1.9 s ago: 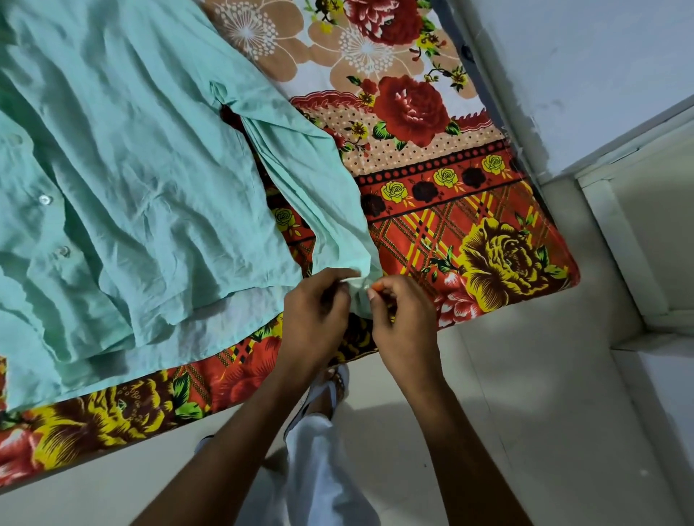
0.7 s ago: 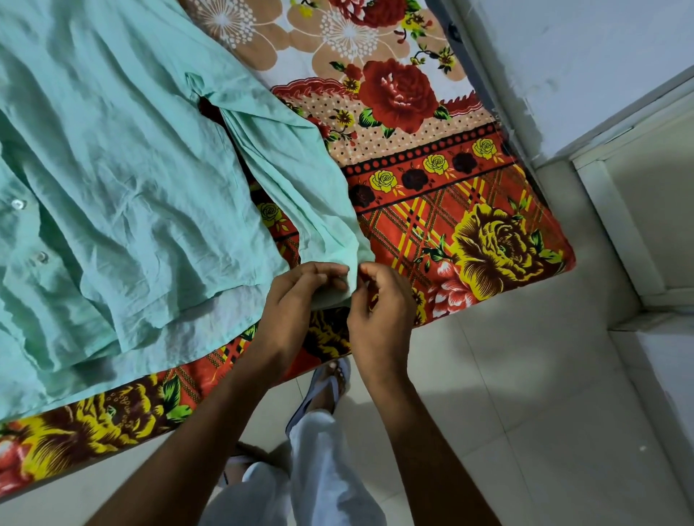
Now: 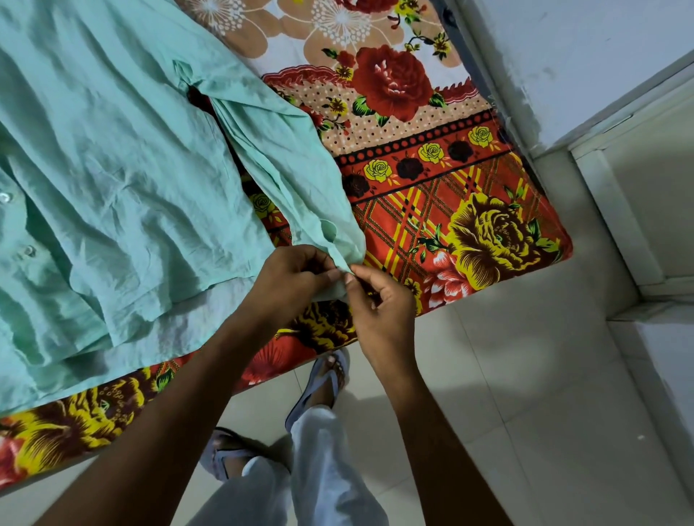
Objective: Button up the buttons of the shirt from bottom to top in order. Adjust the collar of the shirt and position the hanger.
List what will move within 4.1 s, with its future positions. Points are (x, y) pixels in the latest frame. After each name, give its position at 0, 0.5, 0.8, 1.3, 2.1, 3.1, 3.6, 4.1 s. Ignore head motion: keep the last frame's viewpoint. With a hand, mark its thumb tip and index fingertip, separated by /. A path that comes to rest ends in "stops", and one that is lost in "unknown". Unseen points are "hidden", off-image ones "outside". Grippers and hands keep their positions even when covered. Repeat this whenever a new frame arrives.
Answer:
mint green button-up shirt: (103, 168) (100, 169) (88, 180) outside outside outside outside outside
left hand: (336, 273)/(331, 279) (340, 261)/(331, 275) (345, 263)/(333, 277) outside outside outside outside outside
right hand: (352, 276)/(351, 264) (357, 279)/(359, 282) (364, 271)/(372, 268) (71, 155)/(70, 130) outside outside outside outside

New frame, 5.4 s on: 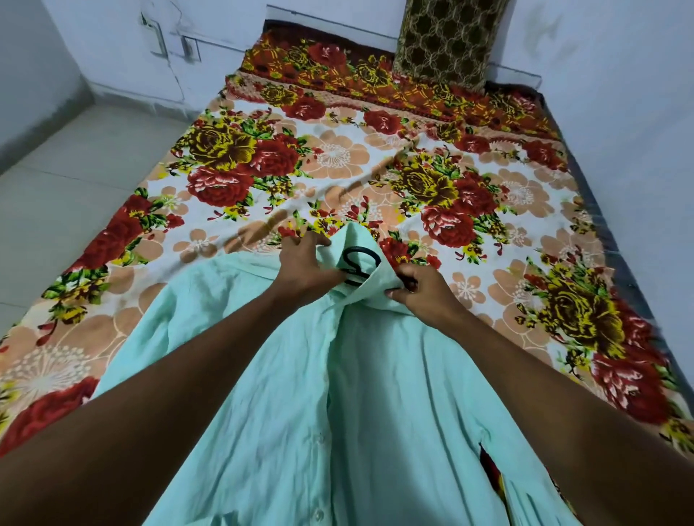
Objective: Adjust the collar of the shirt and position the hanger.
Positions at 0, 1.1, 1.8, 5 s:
mint green button-up shirt: (331, 418) (326, 410) (325, 408) (316, 415)
left hand: (345, 272)/(329, 248) (305, 251)/(304, 259) (309, 261)/(309, 268) unknown
right hand: (388, 295)/(384, 283) (330, 254)/(335, 261) (313, 248)/(332, 260) (417, 282)/(411, 279)

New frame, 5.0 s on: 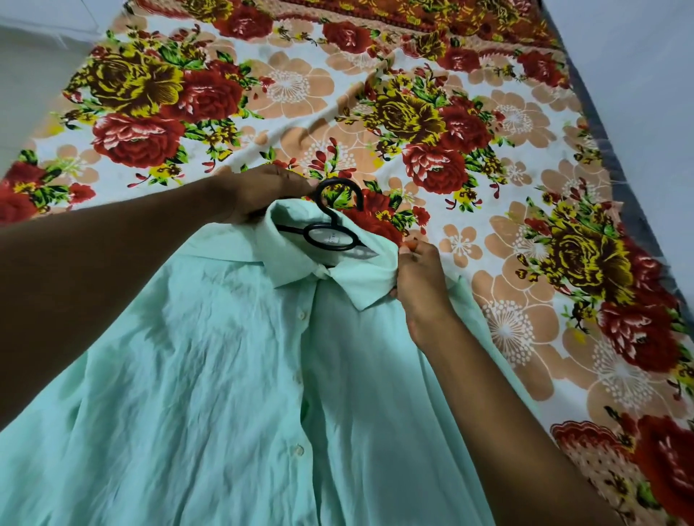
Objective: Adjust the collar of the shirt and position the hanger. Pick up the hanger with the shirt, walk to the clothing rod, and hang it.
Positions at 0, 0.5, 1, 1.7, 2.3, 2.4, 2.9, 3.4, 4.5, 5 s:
mint green button-up shirt: (293, 418) (292, 416) (294, 420) (294, 419) (296, 422) (296, 421) (294, 436) outside hidden hidden
black plastic hanger: (331, 232) (326, 221) (323, 226) (318, 227) (319, 229) (320, 230) (328, 224) outside hidden hidden
right hand: (402, 245)/(395, 241) (371, 235)/(377, 223) (366, 229)/(378, 243) (372, 232)/(368, 239) (395, 241)/(392, 231) (397, 231)/(399, 217) (357, 246)/(377, 254) (494, 55)/(514, 88) unknown

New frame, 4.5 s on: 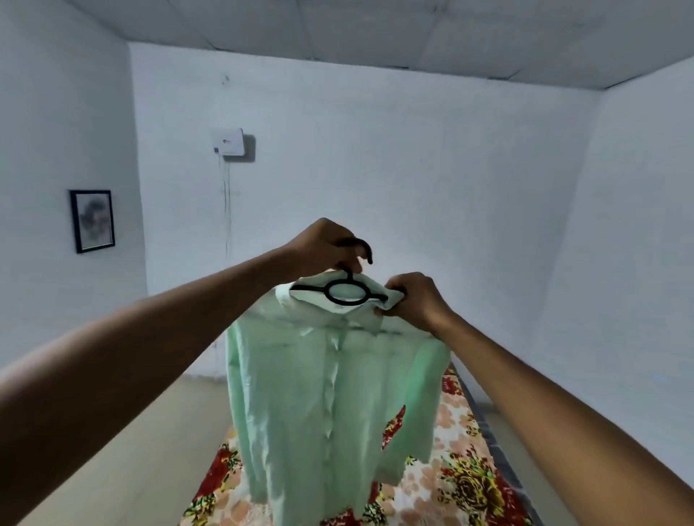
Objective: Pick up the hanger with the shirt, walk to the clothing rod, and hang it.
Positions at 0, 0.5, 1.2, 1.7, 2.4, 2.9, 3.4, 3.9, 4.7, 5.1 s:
mint green button-up shirt: (331, 396) (355, 440) (388, 447) (403, 418) (412, 416) (403, 410) (386, 408) (359, 423) hidden hidden
black plastic hanger: (346, 290) (370, 280) (395, 266) (416, 253) (431, 265) (426, 261) (415, 261) (360, 254) hidden hidden
left hand: (357, 256)/(360, 263) (390, 222)/(382, 237) (416, 202)/(406, 216) (316, 262)/(315, 266) (310, 274)/(313, 270) (304, 284)/(304, 266) (338, 258)/(341, 254) (277, 261)/(288, 262) unknown
right hand: (376, 313)/(385, 304) (450, 310)/(449, 303) (428, 289)/(443, 290) (446, 273)/(473, 273) (434, 211)/(429, 214) (428, 210)/(423, 214) (421, 206)/(413, 207) (400, 265)/(401, 271) unknown

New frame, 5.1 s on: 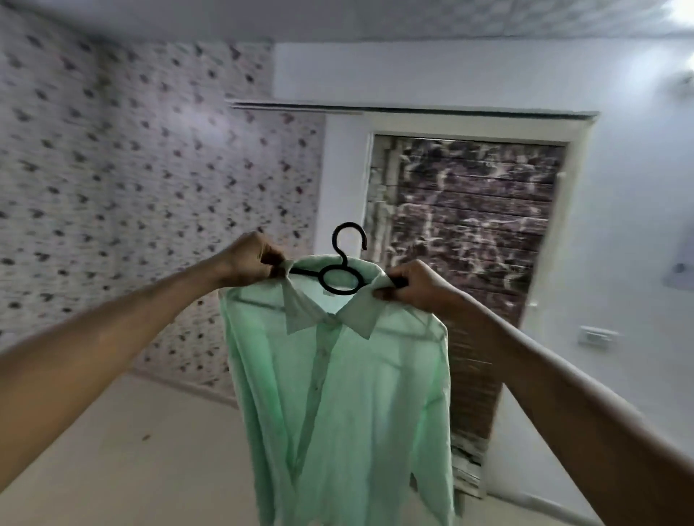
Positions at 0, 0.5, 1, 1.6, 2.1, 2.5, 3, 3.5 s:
mint green button-up shirt: (336, 401) (117, 329) outside outside outside outside outside outside
black plastic hanger: (340, 277) (100, 228) outside outside outside outside outside outside
left hand: (270, 275)/(280, 281) (4, 235)/(29, 235) outside outside outside outside outside outside
right hand: (374, 298)/(380, 296) (142, 238)/(145, 239) outside outside outside outside outside outside

